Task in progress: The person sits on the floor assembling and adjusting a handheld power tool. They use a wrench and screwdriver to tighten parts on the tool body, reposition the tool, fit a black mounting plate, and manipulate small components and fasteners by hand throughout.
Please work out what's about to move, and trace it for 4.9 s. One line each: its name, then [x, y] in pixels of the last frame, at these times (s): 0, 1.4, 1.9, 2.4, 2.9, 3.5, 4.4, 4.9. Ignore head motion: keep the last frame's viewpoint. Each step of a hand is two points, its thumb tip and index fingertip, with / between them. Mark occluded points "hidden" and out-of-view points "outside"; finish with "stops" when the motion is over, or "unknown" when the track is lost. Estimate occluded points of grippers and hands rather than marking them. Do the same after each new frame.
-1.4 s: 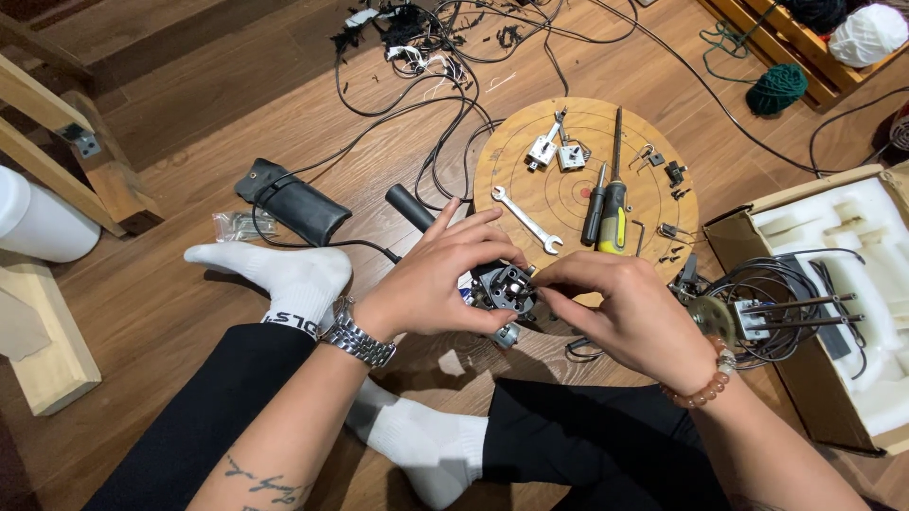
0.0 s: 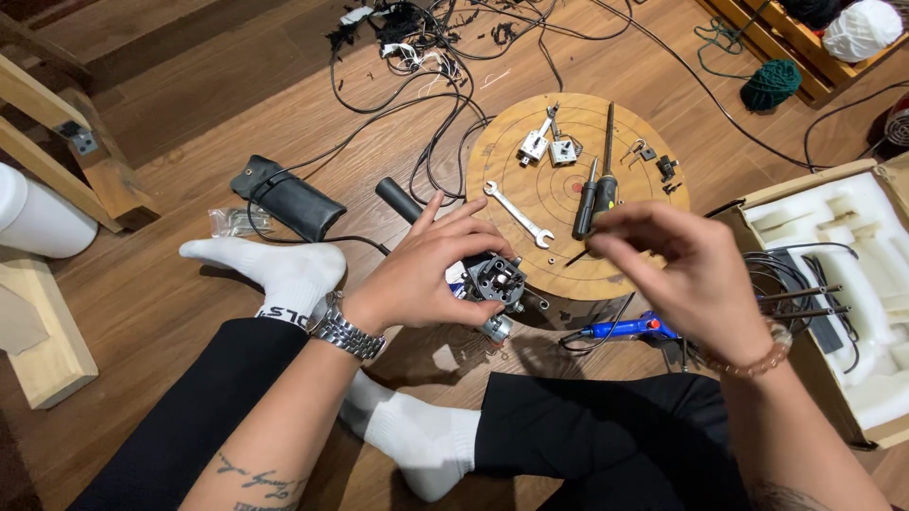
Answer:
tufting gun power tool with black and blue handles: [490, 281] [486, 283] [487, 283] [488, 282] [487, 282] [486, 316] [486, 334] [493, 325]
black hex key: [579, 255] [525, 264] [529, 272] [530, 272] [530, 272] hidden hidden hidden
left hand: [498, 309]/[512, 262] [497, 311]/[509, 264] [500, 310]/[512, 265] [502, 312]/[514, 260] [503, 309]/[516, 260] [508, 325]/[509, 256] [509, 315]/[516, 262] [511, 323]/[517, 265]
right hand: [592, 253]/[592, 229] [530, 282]/[529, 248] [538, 279]/[539, 252] [551, 279]/[532, 259] [545, 278]/[538, 259] [539, 279]/[535, 251] [543, 297]/[523, 277] [555, 294]/[537, 287]

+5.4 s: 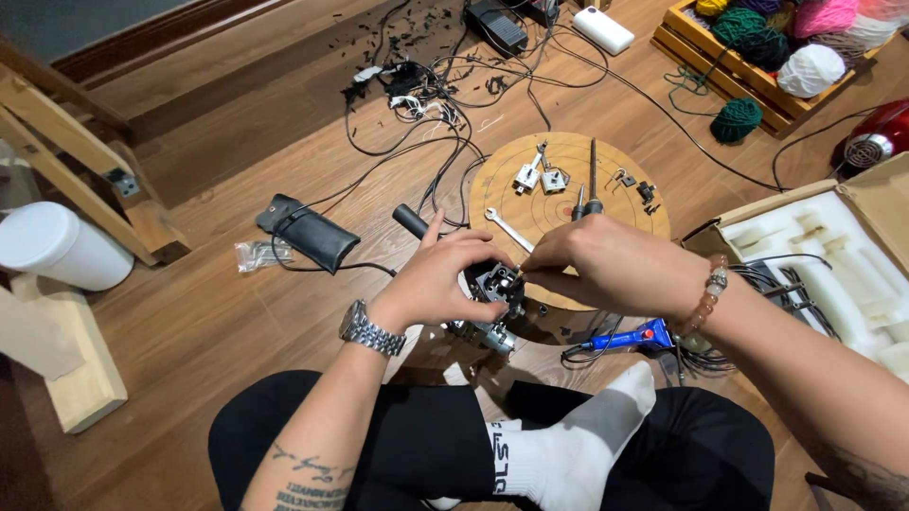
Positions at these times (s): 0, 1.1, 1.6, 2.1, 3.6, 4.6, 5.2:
right hand: [535, 278]/[530, 286] [511, 270]/[511, 257] [523, 273]/[524, 269] [519, 272]/[512, 261] [518, 266]/[517, 258] [531, 260]/[529, 259] [532, 271]/[546, 278]

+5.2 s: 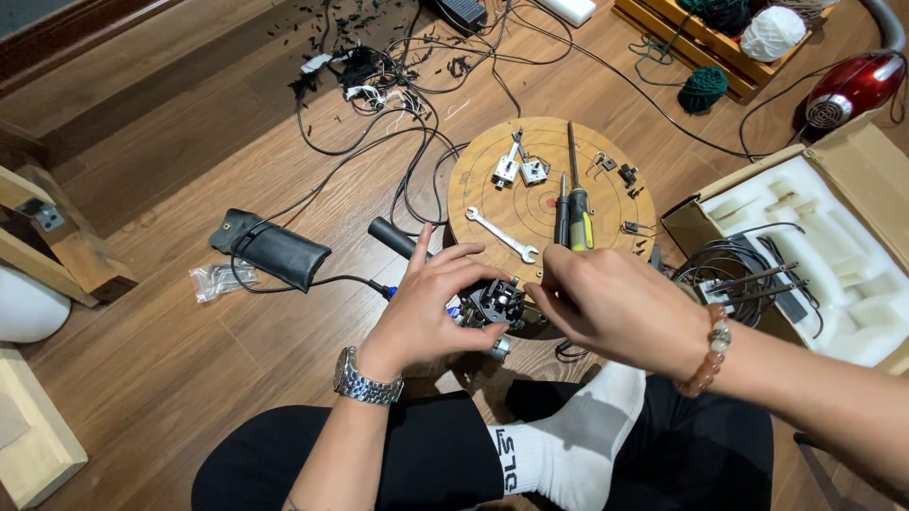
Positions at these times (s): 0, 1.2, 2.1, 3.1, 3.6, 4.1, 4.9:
black hex key: hidden [532, 293] [524, 294] [530, 301] [533, 304] [525, 311] [542, 282]
right hand: [540, 292]/[556, 298] [553, 296]/[538, 287] [550, 293]/[535, 297] [535, 305]/[548, 314] [531, 326]/[534, 302] [513, 328]/[517, 336] [567, 298]/[551, 289]

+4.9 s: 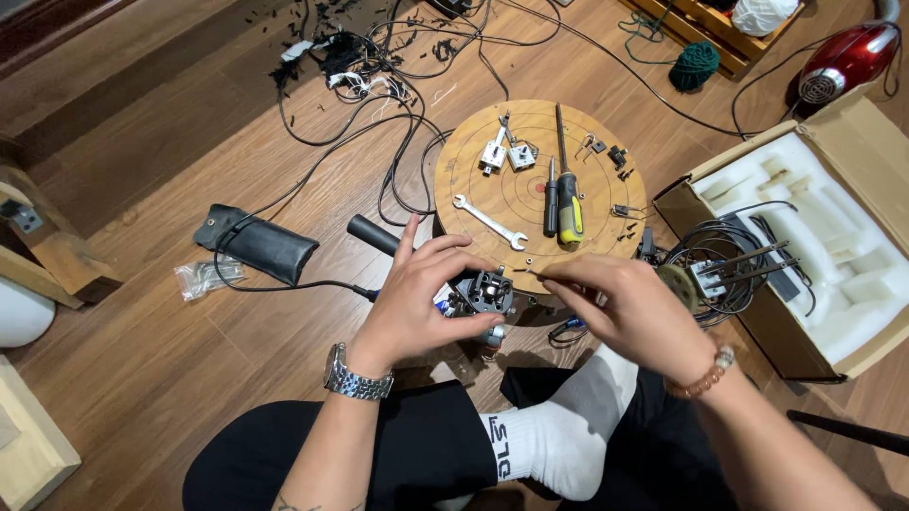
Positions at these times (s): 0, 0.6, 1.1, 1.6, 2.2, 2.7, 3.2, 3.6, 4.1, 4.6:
right hand: [552, 286]/[537, 278] [548, 260]/[552, 274] [549, 260]/[545, 269] [527, 313]/[530, 319] [508, 310]/[507, 318] [545, 261]/[535, 264] [543, 264]/[534, 263] [526, 261]/[530, 259] [543, 279]/[558, 292] [494, 320]/[507, 334]

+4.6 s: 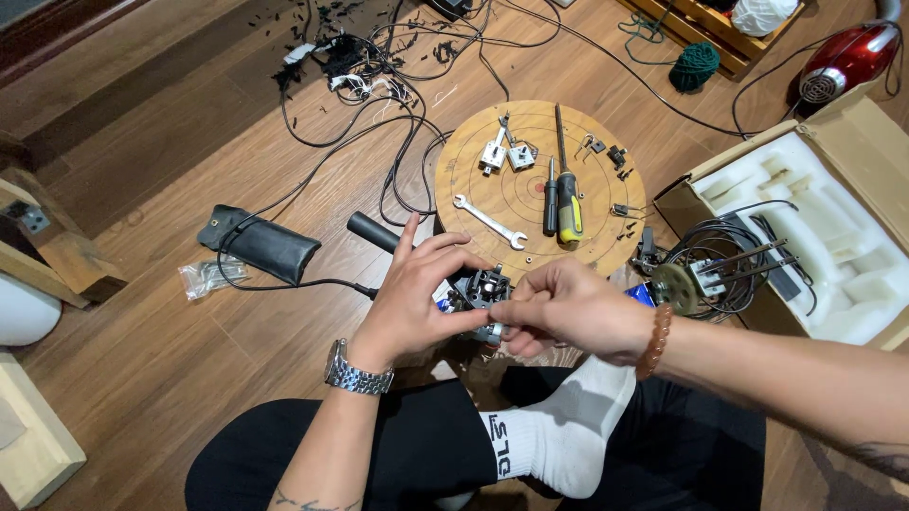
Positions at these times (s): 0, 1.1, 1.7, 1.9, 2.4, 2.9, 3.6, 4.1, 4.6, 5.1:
black hex key: hidden [526, 277] [515, 271] [512, 269] [509, 271] [503, 269] [507, 265] [509, 274] [513, 274] [517, 275]
right hand: [492, 315]/[504, 329] [545, 283]/[540, 283] [542, 264]/[543, 271] [536, 264]/[549, 268] [527, 257]/[538, 263] [521, 256]/[536, 262] [522, 259]/[507, 251] [522, 270]/[528, 261] [533, 276]/[536, 277] [524, 284]/[525, 273]

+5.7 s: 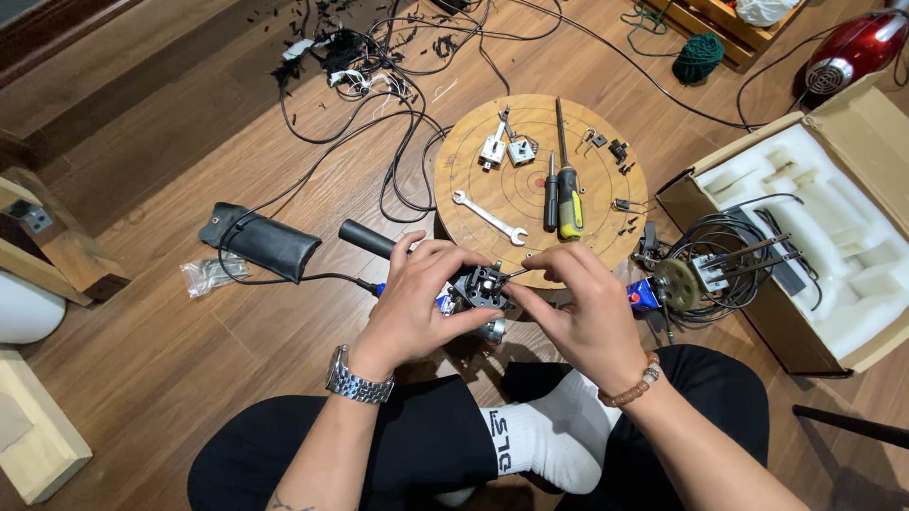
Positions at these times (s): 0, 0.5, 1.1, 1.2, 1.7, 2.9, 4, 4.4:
tufting gun power tool with black and blue handles: [476, 288] [476, 290] [479, 286] [480, 286] [483, 290] [482, 293] [458, 296] [455, 290]
small metal bracket with prongs: [626, 204] [626, 204] [626, 204] [626, 204] [626, 204] [630, 208] [577, 211] hidden
left hand: [501, 321]/[487, 269] [501, 320]/[485, 270] [500, 320]/[493, 268] [501, 320]/[493, 267] [507, 318]/[497, 264] [504, 312]/[478, 298] [492, 333]/[455, 299] [437, 267]/[456, 267]
right hand: [510, 287]/[524, 267] [511, 288]/[530, 274] [537, 280]/[523, 274] [535, 279]/[519, 273] [540, 277]/[517, 263] [637, 208]/[649, 224] [580, 207]/[582, 215] [530, 243]/[526, 242]

